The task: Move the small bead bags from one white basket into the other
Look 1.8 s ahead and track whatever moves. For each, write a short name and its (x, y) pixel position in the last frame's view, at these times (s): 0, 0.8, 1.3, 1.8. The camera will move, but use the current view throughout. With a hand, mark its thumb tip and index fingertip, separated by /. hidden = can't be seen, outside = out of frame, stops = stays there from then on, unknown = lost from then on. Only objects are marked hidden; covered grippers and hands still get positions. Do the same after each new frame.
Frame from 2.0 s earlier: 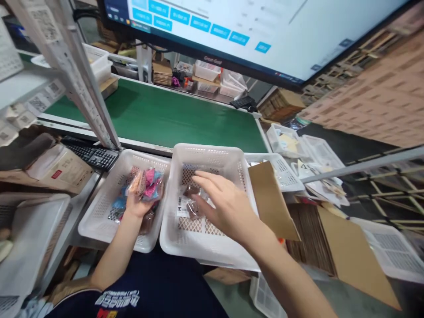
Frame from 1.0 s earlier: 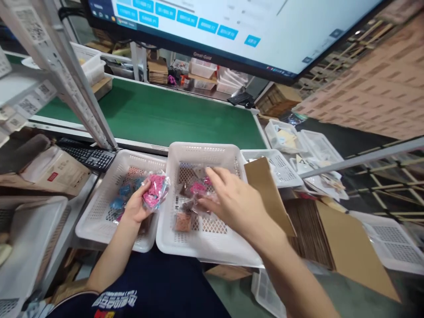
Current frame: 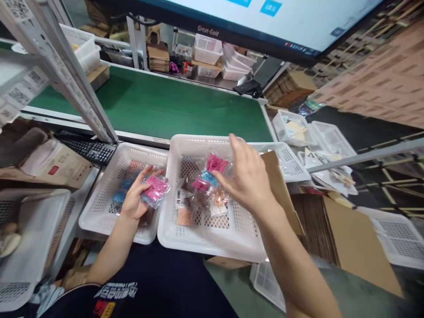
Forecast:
bunch of pale blue and magenta bead bags: hidden hidden (128, 182) (119, 194)
left hand: (153, 181)/(153, 167) (156, 194)/(152, 180) (125, 184)/(119, 171) (122, 178)/(125, 184)
right hand: (206, 175)/(210, 143) (236, 204)/(241, 175) (185, 187)/(178, 179) (139, 182)/(126, 180)

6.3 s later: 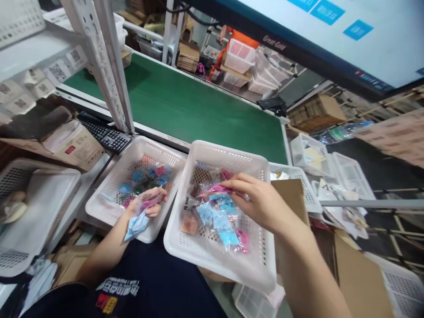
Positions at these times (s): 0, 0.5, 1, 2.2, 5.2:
bunch of pale blue and magenta bead bags: (140, 215) (145, 223) (156, 209) hidden hidden
magenta bead bag: (217, 188) (238, 188) (238, 188) (238, 188) hidden
left hand: (158, 190)/(163, 194) (163, 188)/(169, 201) (153, 173)/(159, 181) (130, 188)/(123, 177) (190, 174)/(191, 159)
right hand: (230, 190)/(218, 183) (172, 207)/(167, 205) (164, 240)/(172, 207) (200, 232)/(202, 205) (244, 231)/(262, 212)

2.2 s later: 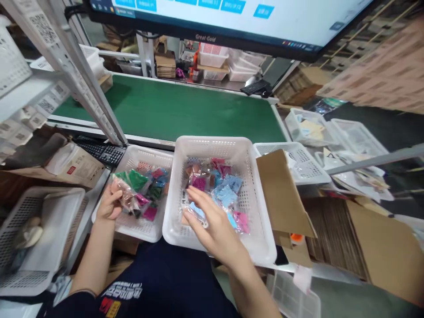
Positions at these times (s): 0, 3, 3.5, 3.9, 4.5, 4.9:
bunch of green, pink and blue bead bags: hidden hidden hidden (140, 185) (157, 198) (167, 200)
bright blue bead bag: hidden hidden hidden (144, 170) (220, 170) (234, 187)
left hand: (125, 191)/(119, 184) (173, 166)/(176, 154) (161, 194)/(165, 182) (145, 182)/(141, 175) (155, 200)/(164, 189) (160, 205)/(170, 176)
right hand: (186, 213)/(184, 189) (227, 205)/(240, 183) (226, 206)/(236, 185) (203, 206)/(206, 185) (226, 177)/(221, 180) (182, 197)/(177, 183)

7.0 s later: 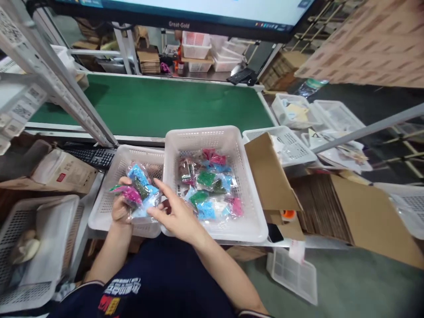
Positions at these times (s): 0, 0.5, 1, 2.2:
bunch of magenta, olive and blue bead bags: (137, 191) (130, 185) (149, 202) hidden
light blue bead bag: (147, 204) (175, 186) (187, 193) (187, 193)
blue bead bag: (137, 173) (132, 172) (158, 179) (206, 165)
left hand: (129, 191)/(128, 185) (123, 181)/(125, 179) (143, 194)/(144, 193) (139, 210)/(134, 208)
right hand: (148, 209)/(152, 179) (188, 187)/(182, 176) (158, 197)/(152, 188) (229, 194)/(246, 176)

